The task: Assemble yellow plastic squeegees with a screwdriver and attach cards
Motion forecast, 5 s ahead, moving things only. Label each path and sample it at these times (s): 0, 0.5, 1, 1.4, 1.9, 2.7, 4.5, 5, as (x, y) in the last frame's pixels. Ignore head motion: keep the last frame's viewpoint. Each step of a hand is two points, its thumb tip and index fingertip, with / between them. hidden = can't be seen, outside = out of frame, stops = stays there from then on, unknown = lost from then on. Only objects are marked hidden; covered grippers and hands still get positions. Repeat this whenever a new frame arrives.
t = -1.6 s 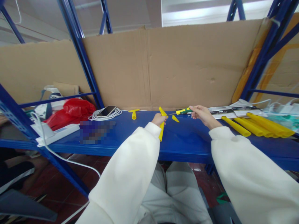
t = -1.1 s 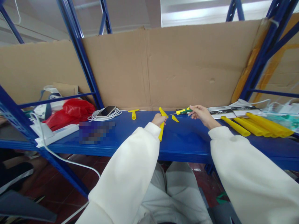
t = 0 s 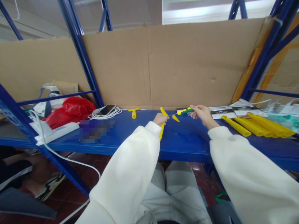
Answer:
yellow plastic squeegee handle: (164, 122) (161, 121) (158, 120) (159, 120) (161, 111) (165, 115) (171, 116) (172, 116)
green and yellow screwdriver: (183, 111) (183, 112) (186, 113) (187, 117) (187, 122) (193, 122) stops
right hand: (187, 104)/(193, 109) (190, 103)/(196, 108) (192, 108)/(194, 110) (194, 114)/(193, 115) (193, 118)/(195, 121) (197, 124)/(204, 126) unknown

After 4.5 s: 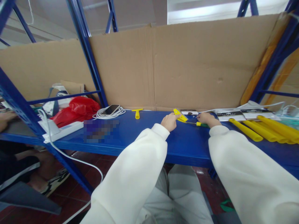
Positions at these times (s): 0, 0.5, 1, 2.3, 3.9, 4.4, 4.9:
left hand: (173, 120)/(181, 115) (173, 120)/(180, 116) (174, 120)/(180, 116) (173, 118)/(179, 116) (171, 120)/(180, 111) (177, 122)/(177, 109) (178, 122)/(178, 109)

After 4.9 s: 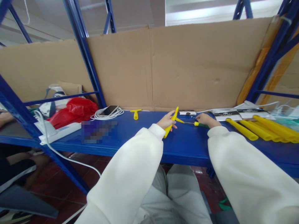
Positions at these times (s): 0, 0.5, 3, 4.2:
green and yellow screwdriver: (199, 124) (199, 124) (198, 123) (190, 109)
left hand: (176, 122)/(176, 109) (177, 124)/(178, 112) (173, 118)/(171, 108) (173, 120)/(170, 111)

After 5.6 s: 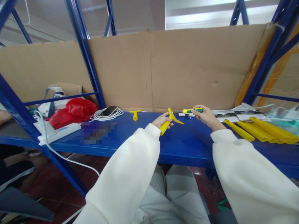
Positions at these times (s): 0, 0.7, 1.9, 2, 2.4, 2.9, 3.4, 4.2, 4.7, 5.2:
right hand: (189, 110)/(193, 110) (189, 112)/(192, 109) (196, 99)/(192, 108) (195, 100)/(192, 108) (194, 104)/(195, 108) (194, 105)/(195, 107) (194, 104)/(195, 108) (194, 104)/(195, 108) (192, 105)/(195, 107) (194, 103)/(195, 108)

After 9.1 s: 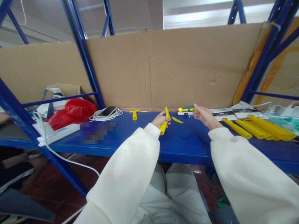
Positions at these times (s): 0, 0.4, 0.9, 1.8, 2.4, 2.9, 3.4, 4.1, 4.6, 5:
green and yellow screwdriver: (185, 110) (185, 110) (185, 110) (188, 118) (193, 124) stops
black and white folded card: (185, 113) (185, 113) (185, 113) (185, 113) (185, 113) (185, 113) (185, 113) (185, 106) (186, 101) (189, 100)
left hand: (169, 120)/(166, 111) (169, 120)/(166, 111) (170, 120)/(166, 111) (168, 120)/(166, 112) (168, 124)/(165, 116) (170, 123)/(166, 116) (163, 121)/(165, 118) (164, 120)/(165, 120) (163, 118)/(165, 118) (163, 119)/(163, 120)
right hand: (191, 103)/(195, 109) (191, 102)/(195, 109) (191, 103)/(194, 108) (195, 111)/(195, 113) (196, 115)/(201, 121) (196, 117)/(203, 123) (197, 116)/(201, 117) unknown

